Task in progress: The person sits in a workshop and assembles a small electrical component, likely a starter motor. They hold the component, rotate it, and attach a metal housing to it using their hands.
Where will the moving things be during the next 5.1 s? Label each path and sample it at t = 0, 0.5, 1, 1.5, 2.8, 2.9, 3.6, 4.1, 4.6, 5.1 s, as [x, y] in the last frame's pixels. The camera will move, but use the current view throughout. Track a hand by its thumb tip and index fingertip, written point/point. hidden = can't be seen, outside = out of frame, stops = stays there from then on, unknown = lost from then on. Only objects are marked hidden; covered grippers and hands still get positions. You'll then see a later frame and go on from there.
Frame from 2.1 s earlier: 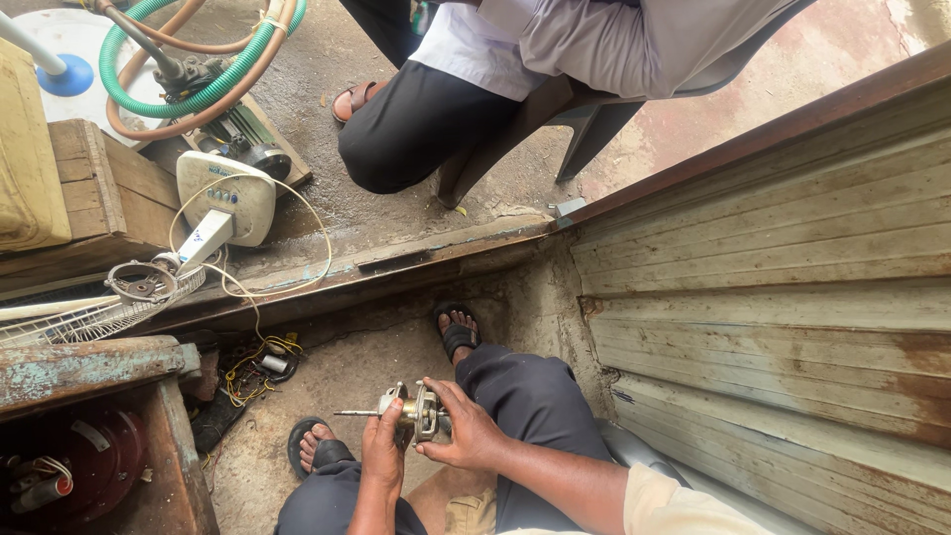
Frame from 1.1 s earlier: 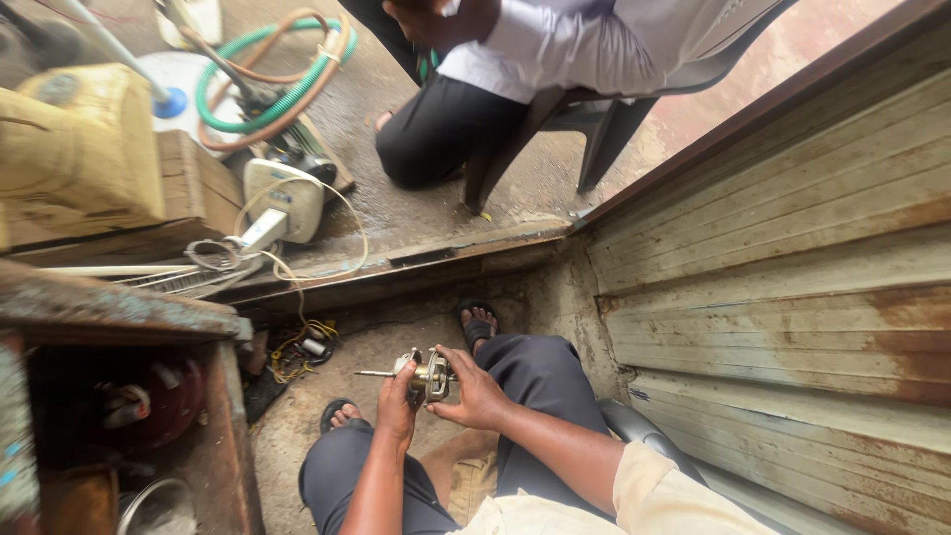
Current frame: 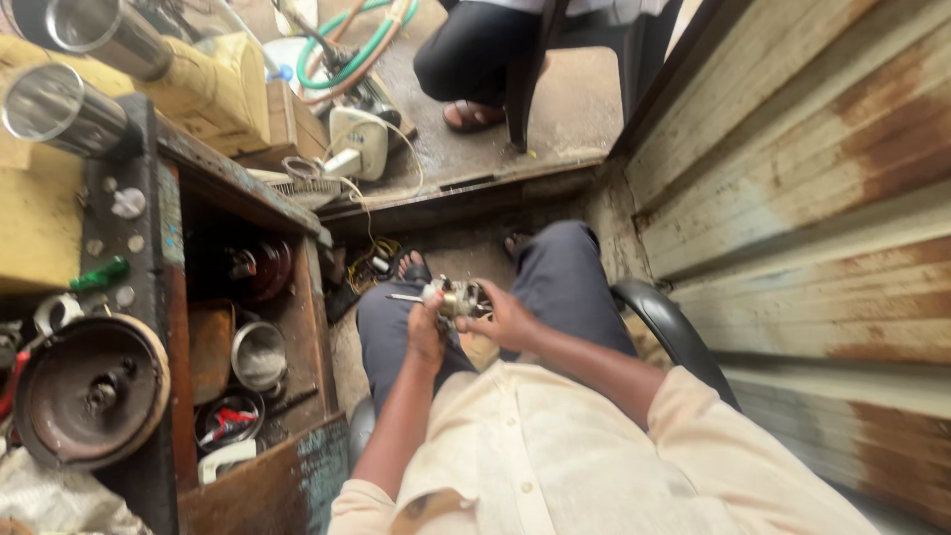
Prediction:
small metal motor assembly with shaft and housing: [456, 300] [486, 287] [483, 280] [484, 285] [479, 286] [480, 288] [477, 290] [483, 286] [489, 285] [482, 283]
left hand: [437, 292]/[448, 286] [468, 275]/[481, 274] stops
right hand: [462, 326]/[471, 279] [507, 297]/[508, 270] [491, 311]/[499, 260] [517, 265]/[539, 236] [491, 315]/[496, 268] [491, 315]/[496, 268] [494, 315]/[491, 276] [500, 306]/[511, 262] [514, 276]/[517, 261] [490, 289]/[506, 266]

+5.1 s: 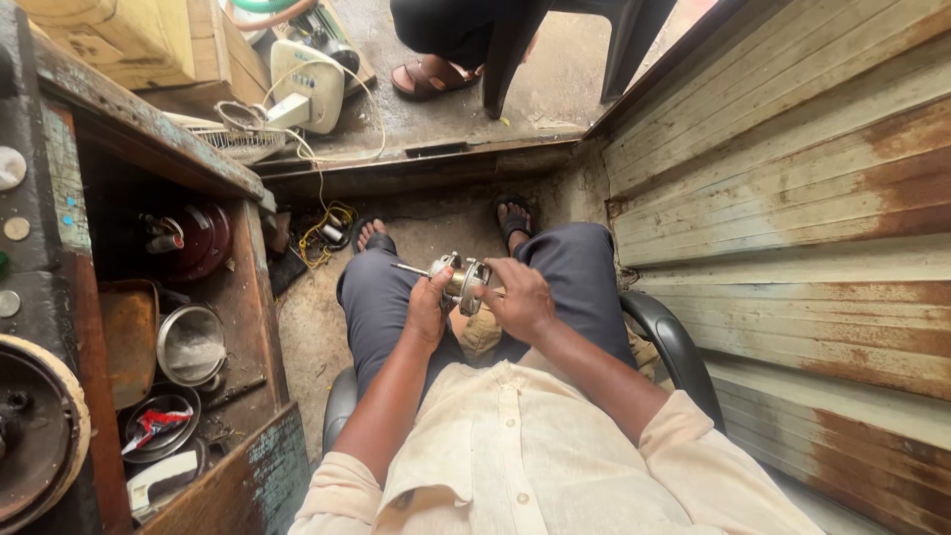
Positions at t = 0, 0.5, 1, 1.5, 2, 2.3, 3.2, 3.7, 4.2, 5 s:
small metal motor assembly with shaft and housing: [461, 281] [461, 282] [453, 281] [456, 283] [464, 271] [450, 251] [429, 293] [412, 308] [415, 306] [438, 288]
left hand: [446, 271]/[460, 270] [447, 271]/[459, 270] [444, 269]/[457, 268] [443, 271]/[456, 271] [453, 262]/[470, 261] [438, 236]/[454, 233] [414, 279]/[431, 274] [395, 293]/[408, 287] [402, 296]/[413, 293] [429, 276]/[441, 274]
right hand: [473, 291]/[488, 263] [465, 307]/[483, 261] [466, 320]/[475, 268] [475, 309]/[478, 260] [483, 310]/[482, 268] [480, 275]/[468, 238] [455, 323]/[446, 279] [430, 338]/[417, 284] [431, 339]/[423, 283] [458, 319]/[453, 284]

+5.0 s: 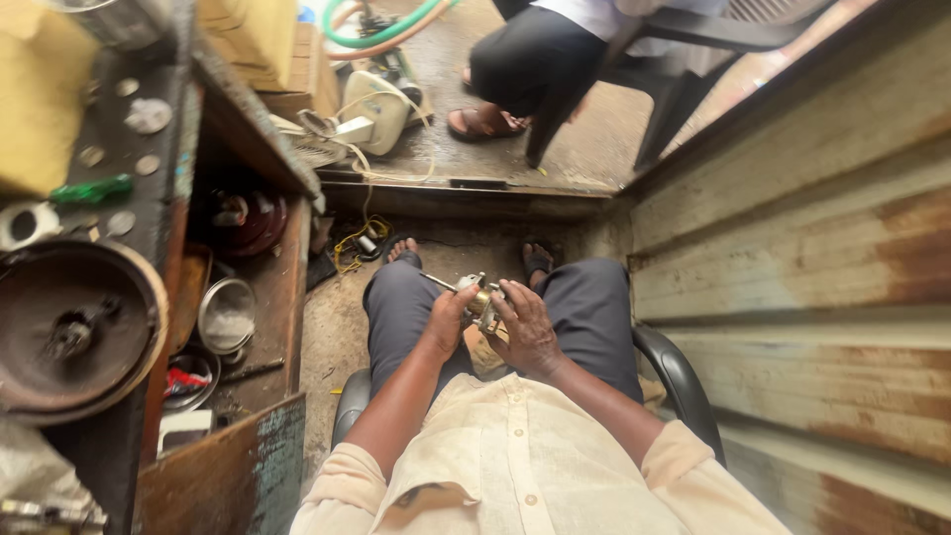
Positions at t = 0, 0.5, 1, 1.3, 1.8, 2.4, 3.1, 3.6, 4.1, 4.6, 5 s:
small metal motor assembly with shaft and housing: [480, 300] [487, 303] [486, 307] [486, 305] [486, 309] [490, 310] [485, 310] [491, 321] [489, 321] [491, 322] [482, 309]
right hand: [492, 334]/[498, 297] [496, 337]/[519, 288] [495, 341]/[507, 296] [507, 321]/[526, 285] [495, 346]/[503, 299] [497, 336]/[517, 292] [513, 327]/[519, 290] [533, 304]/[499, 304] [532, 302]/[496, 309] [533, 301]/[495, 309] [521, 314]/[525, 291]

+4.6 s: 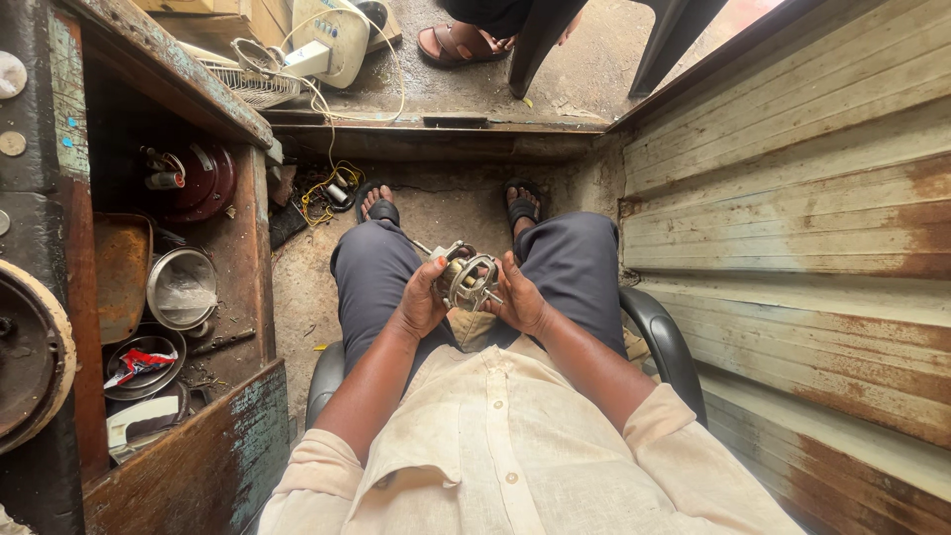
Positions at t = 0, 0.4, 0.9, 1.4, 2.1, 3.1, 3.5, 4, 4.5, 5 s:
small metal motor assembly with shaft and housing: [464, 276] [452, 264] [458, 269] [463, 266] [467, 269] [466, 272] [466, 271] [464, 270] [464, 271] [451, 259]
right hand: [508, 250]/[468, 259] [495, 266]/[500, 238] [465, 301]/[484, 246] [468, 305]/[485, 243] [468, 308]/[485, 244] [469, 304]/[485, 251] [470, 303]/[485, 249] [470, 304]/[485, 250] [468, 303]/[481, 254] [503, 271]/[500, 239]

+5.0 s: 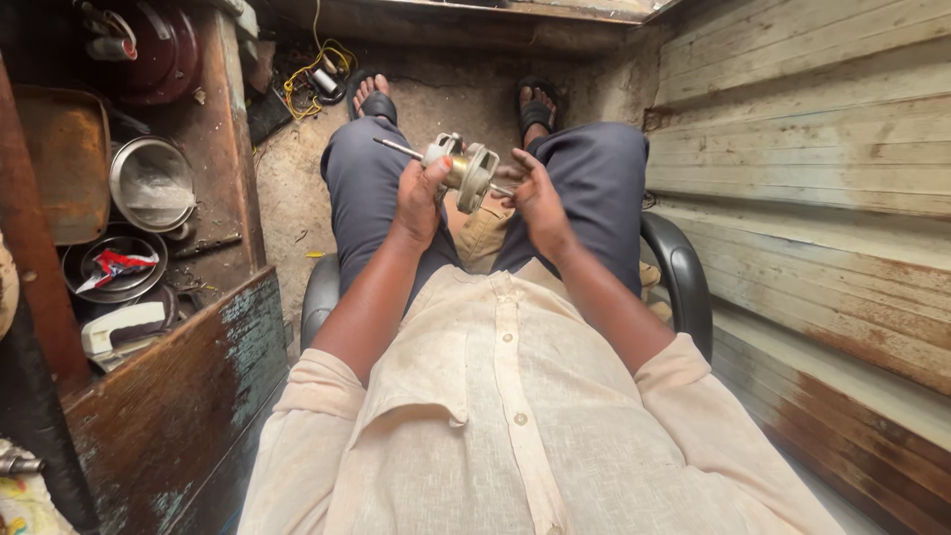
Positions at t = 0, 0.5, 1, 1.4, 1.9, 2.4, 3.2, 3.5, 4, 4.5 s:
small metal motor assembly with shaft and housing: [461, 169] [470, 180] [469, 173] [468, 171] [468, 182] [469, 179] outside outside outside outside
left hand: [448, 163]/[463, 154] [461, 170]/[467, 148] [458, 163]/[464, 145] [458, 164]/[466, 150] [457, 169]/[465, 151] [460, 162]/[472, 156] outside outside outside outside
right hand: [518, 188]/[517, 151] [479, 222]/[500, 167] [477, 225]/[506, 158] [480, 218]/[494, 170] [474, 228]/[502, 165] [475, 222]/[496, 167] [551, 37]/outside outside outside outside

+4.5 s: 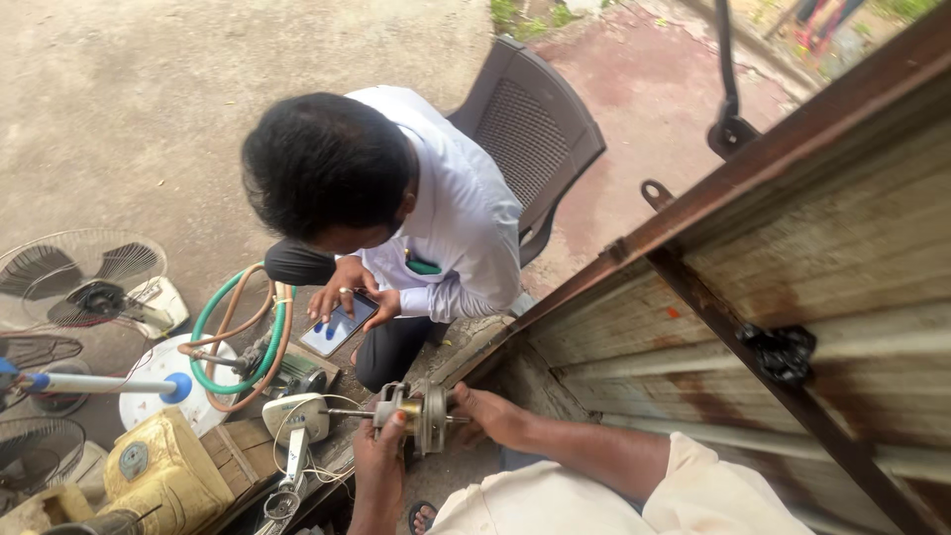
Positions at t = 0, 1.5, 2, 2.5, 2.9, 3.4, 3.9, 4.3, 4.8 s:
small metal motor assembly with shaft and housing: [412, 416] [441, 366] [463, 358] [484, 331] [494, 312] [501, 294] [489, 304] [492, 295] [473, 309]
left hand: [400, 414]/[397, 392] [434, 370]/[428, 359] [454, 359]/[442, 349] [478, 331]/[465, 321] [486, 312]/[473, 301] [494, 301]/[479, 292] [484, 297]/[472, 291] [482, 298]/[471, 291] [466, 309]/[451, 300]
right hand: [455, 411]/[435, 385] [472, 394]/[463, 337] [494, 384]/[493, 315] [525, 350]/[521, 308] [520, 352]/[539, 282] [519, 336]/[537, 265] [535, 300]/[520, 290] [512, 335]/[528, 263] [505, 324]/[509, 281]

